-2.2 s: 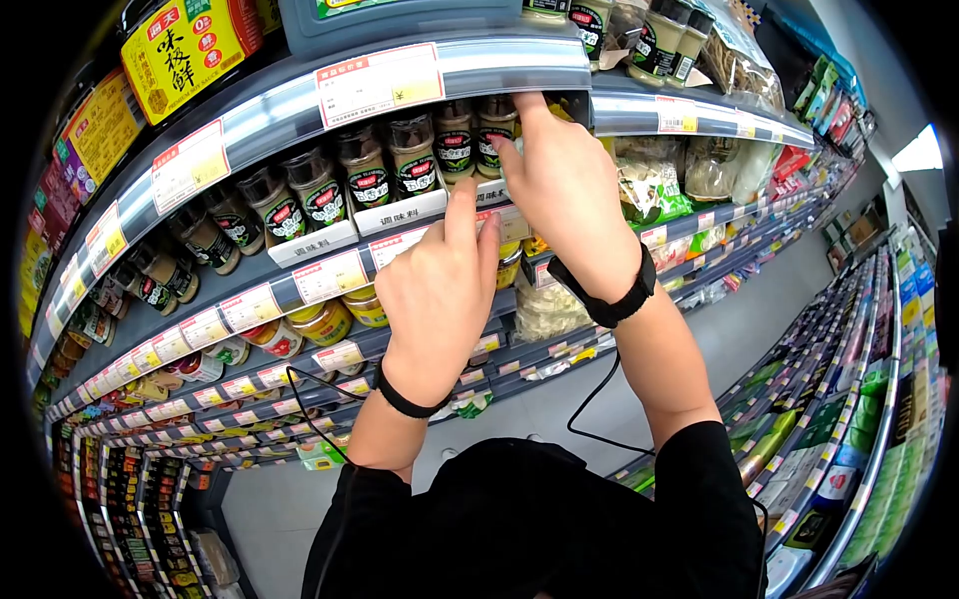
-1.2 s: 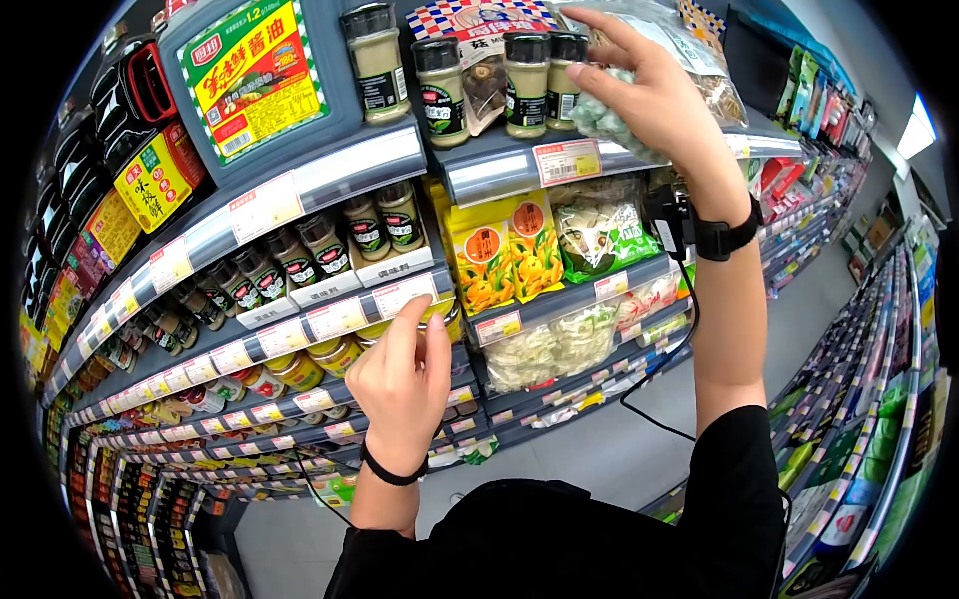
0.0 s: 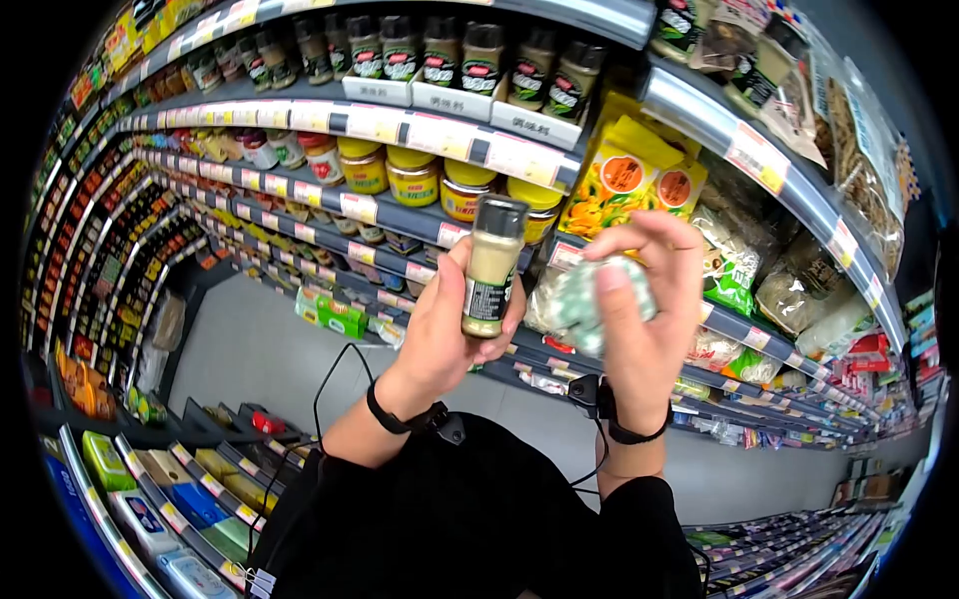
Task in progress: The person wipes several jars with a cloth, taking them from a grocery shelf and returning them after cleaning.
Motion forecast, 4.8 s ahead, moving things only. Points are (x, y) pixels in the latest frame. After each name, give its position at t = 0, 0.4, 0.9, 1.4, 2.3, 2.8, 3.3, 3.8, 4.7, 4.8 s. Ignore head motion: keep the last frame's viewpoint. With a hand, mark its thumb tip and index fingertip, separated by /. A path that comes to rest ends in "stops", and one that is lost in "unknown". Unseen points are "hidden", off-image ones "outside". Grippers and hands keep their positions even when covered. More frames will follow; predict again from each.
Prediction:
green and white cloth: (596, 304) (499, 231) (463, 258) (478, 249) (493, 226) (485, 231) (471, 257) (464, 292) (497, 329) (525, 292)
black-capped spice jar: (491, 267) (471, 257) (459, 232) (448, 234) (454, 256) (448, 251) (448, 261) (445, 266) (459, 305) (459, 310)
left hand: (437, 241)/(515, 239) (420, 222)/(482, 218) (418, 213)/(472, 210) (408, 202)/(461, 200) (425, 203)/(470, 235) (411, 203)/(468, 209) (411, 198)/(466, 212) (409, 216)/(472, 220) (419, 300)/(486, 269) (415, 313)/(485, 276)
right hand: (593, 264)/(630, 214) (469, 233)/(494, 216) (439, 280)/(426, 243) (466, 247)/(454, 211) (480, 225)/(480, 186) (476, 233)/(477, 189) (468, 251)/(456, 204) (464, 291)/(445, 256) (499, 327)/(480, 292) (521, 289)/(515, 250)

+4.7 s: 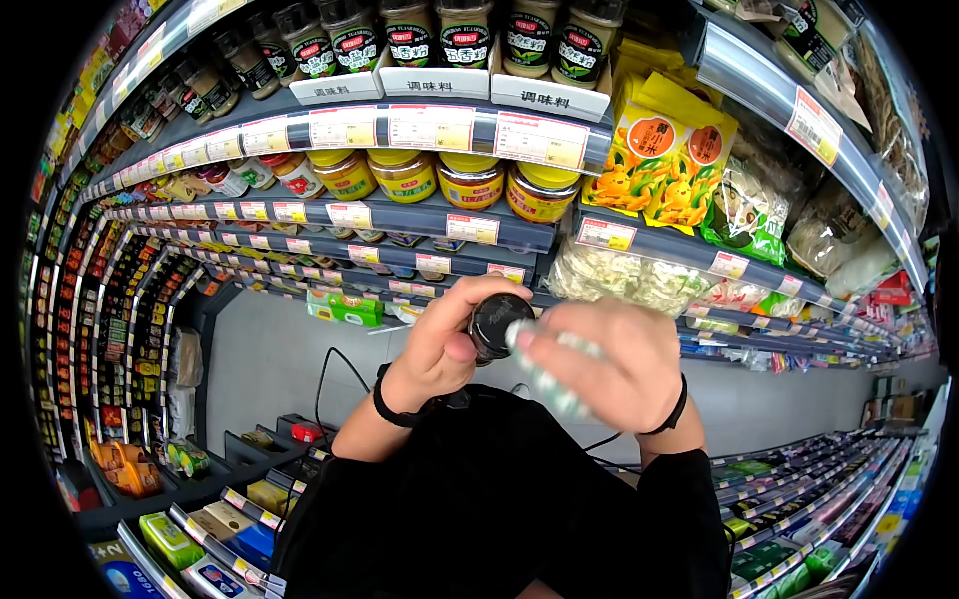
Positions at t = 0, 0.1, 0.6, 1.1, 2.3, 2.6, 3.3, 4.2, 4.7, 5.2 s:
green and white cloth: (551, 367) (575, 316) (575, 329) (554, 343) (626, 357) (624, 383) (637, 366) (657, 163) (618, 127) (611, 119)
black-capped spice jar: (494, 326) (493, 330) (488, 321) (493, 290) (551, 310) (555, 317) (540, 279) (503, 16) (527, 22) (527, 34)
left hand: (456, 358)/(518, 281) (453, 368)/(518, 288) (490, 368)/(512, 281) (441, 241)/(516, 240) (537, 285)/(543, 262) (545, 293)/(564, 286) (547, 268)/(527, 198) (537, 33)/outside (543, 39)/outside (550, 48)/outside
right hand: (549, 357)/(526, 333) (567, 308)/(557, 270) (542, 323)/(538, 284) (544, 336)/(532, 302) (615, 351)/(617, 335) (618, 377)/(616, 373) (619, 366)/(629, 352) (621, 136)/(642, 93) (591, 112)/(610, 71) (586, 103)/(609, 71)

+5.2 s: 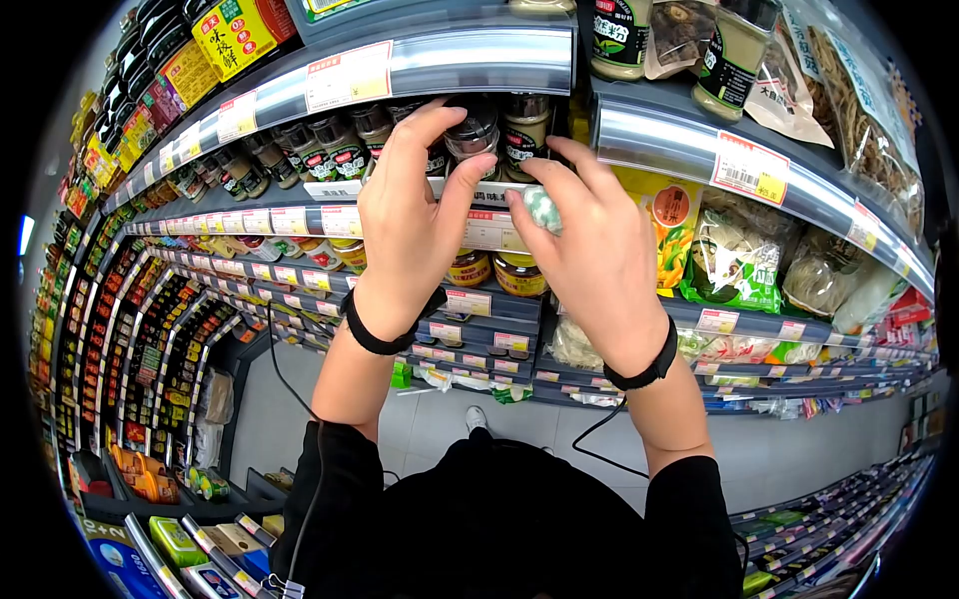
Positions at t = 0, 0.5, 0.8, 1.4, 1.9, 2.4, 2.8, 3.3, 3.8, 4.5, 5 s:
green and white cloth: (541, 208) (538, 209) (535, 206) (535, 205) (532, 197) (530, 189) (558, 249) (695, 423) (707, 488) (637, 476) (644, 422)
black-capped spice jar: (733, 58) (733, 58) (733, 58) (733, 58) (733, 58) (733, 58) (733, 58) (733, 58) (735, 42) (632, 315) (566, 415)
white cardboard display tray: (493, 195) (494, 195) (497, 193) (507, 188) (511, 181) (512, 178) (521, 192) (496, 190) stops
left hand: (481, 154)/(453, 113) (481, 150)/(480, 95) (468, 179)/(481, 142) (490, 193)/(495, 163) (491, 199)/(504, 167) (490, 196)/(503, 170) (490, 205)/(506, 175) unknown
right hand: (518, 197)/(536, 165) (521, 204)/(541, 176) (521, 203)/(543, 174) (519, 199)/(549, 179) (522, 193)/(537, 162) (521, 192)/(542, 160) (538, 241)/(550, 193) (672, 416)/(688, 393) (685, 485)/(702, 464) (605, 476)/(633, 469) (623, 415)/(642, 392)

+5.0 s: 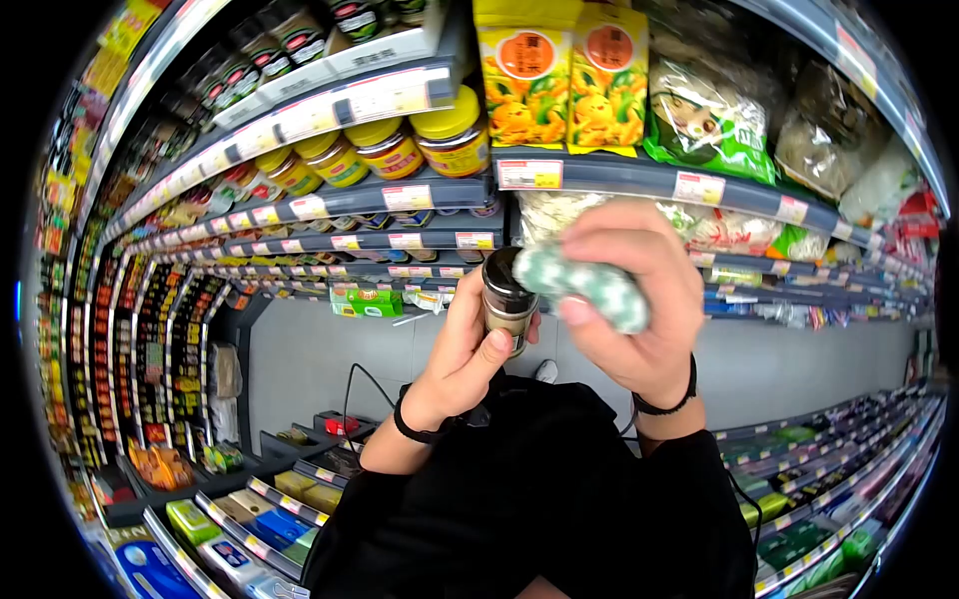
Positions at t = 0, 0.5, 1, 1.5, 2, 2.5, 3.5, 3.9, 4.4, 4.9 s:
green and white cloth: (584, 288) (531, 370) (515, 288) (532, 245) (549, 261) (546, 329) (548, 271) (526, 282) (491, 320) (552, 331)
black-capped spice jar: (508, 299) (499, 259) (501, 259) (494, 283) (480, 273) (446, 264) (441, 251) (438, 264) (430, 259) (344, 179)
left hand: (508, 331)/(508, 251) (467, 242)/(516, 219) (466, 241)/(507, 230) (446, 242)/(497, 218) (423, 239)/(482, 211) (374, 233)/(459, 205) (380, 230)/(437, 194) (371, 246)/(437, 208) (368, 241)/(432, 211) (381, 207)/(307, 130)
right hand: (555, 281)/(571, 240) (537, 379)/(522, 358) (508, 290)/(507, 265) (508, 257)/(516, 218) (513, 269)/(519, 229) (517, 333)/(511, 311) (528, 288)/(507, 255) (511, 286)/(487, 263) (485, 327)/(469, 302) (497, 332)/(529, 317)

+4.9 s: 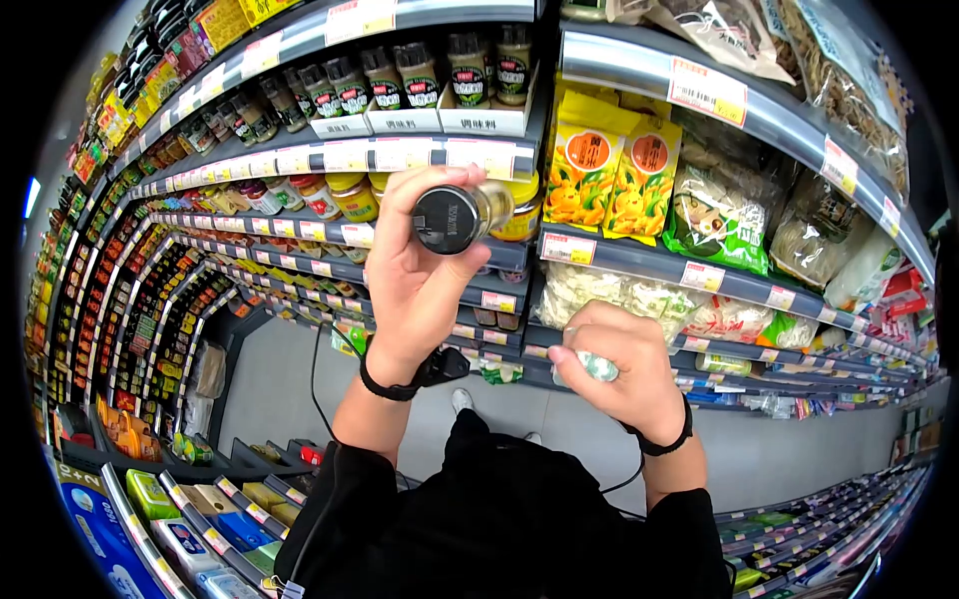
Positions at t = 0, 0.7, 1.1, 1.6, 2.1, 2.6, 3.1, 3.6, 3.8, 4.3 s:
green and white cloth: (586, 365) (577, 196) (523, 131) (521, 107) (523, 99) (524, 100) (517, 130) (521, 137) (512, 150) outside
black-capped spice jar: (462, 214) (484, 88) (508, 80) (508, 75) stops
white cardboard display tray: (482, 121) (482, 121) (476, 121) (499, 138) (504, 133) (512, 133) (516, 127) (524, 131) (520, 132) (499, 120)
left hand: (493, 243)/(457, 168) (499, 98)/(471, 39) (512, 86)/(478, 32) (468, 87)/(465, 54) (474, 130)/(480, 97) (478, 132)/(477, 103) (482, 131)/(483, 92) (482, 136)/(494, 99) (490, 135)/(498, 94) (477, 165)/(478, 116)
right hand: (543, 361)/(568, 353) (542, 178)/(545, 128) (499, 114)/(518, 74) (495, 88)/(526, 71) (504, 88)/(537, 75) (503, 96)/(541, 88) (508, 126)/(522, 113) (509, 135)/(519, 114) (503, 143)/(514, 112) outside

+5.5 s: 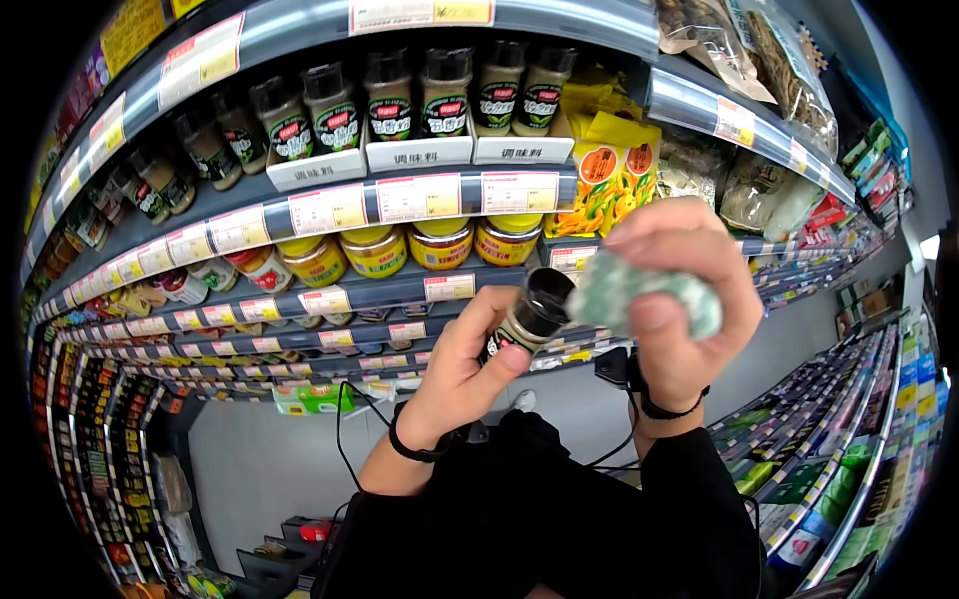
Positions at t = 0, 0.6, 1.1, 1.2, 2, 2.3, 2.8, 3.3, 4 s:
green and white cloth: (644, 297) (575, 315) (572, 314) (544, 308) (504, 329) (503, 381) (481, 388) (494, 330) (515, 366)
black-capped spice jar: (526, 319) (523, 338) (524, 322) (516, 324) (493, 299) (467, 299) (461, 305) (478, 312) (478, 325)
left hand: (525, 348)/(533, 301) (503, 367)/(526, 317) (496, 331)/(524, 300) (489, 333)/(522, 294) (453, 317)/(483, 269) (405, 296)/(453, 258) (418, 292)/(453, 266) (425, 277)/(461, 254) (411, 300)/(460, 269)
right hand: (596, 303)/(614, 252) (548, 328)/(553, 287) (533, 320)/(540, 285) (515, 317)/(520, 285) (476, 333)/(471, 309) (488, 390)/(474, 375) (474, 390)/(459, 366) (473, 325)/(472, 301) (494, 375)/(491, 353)

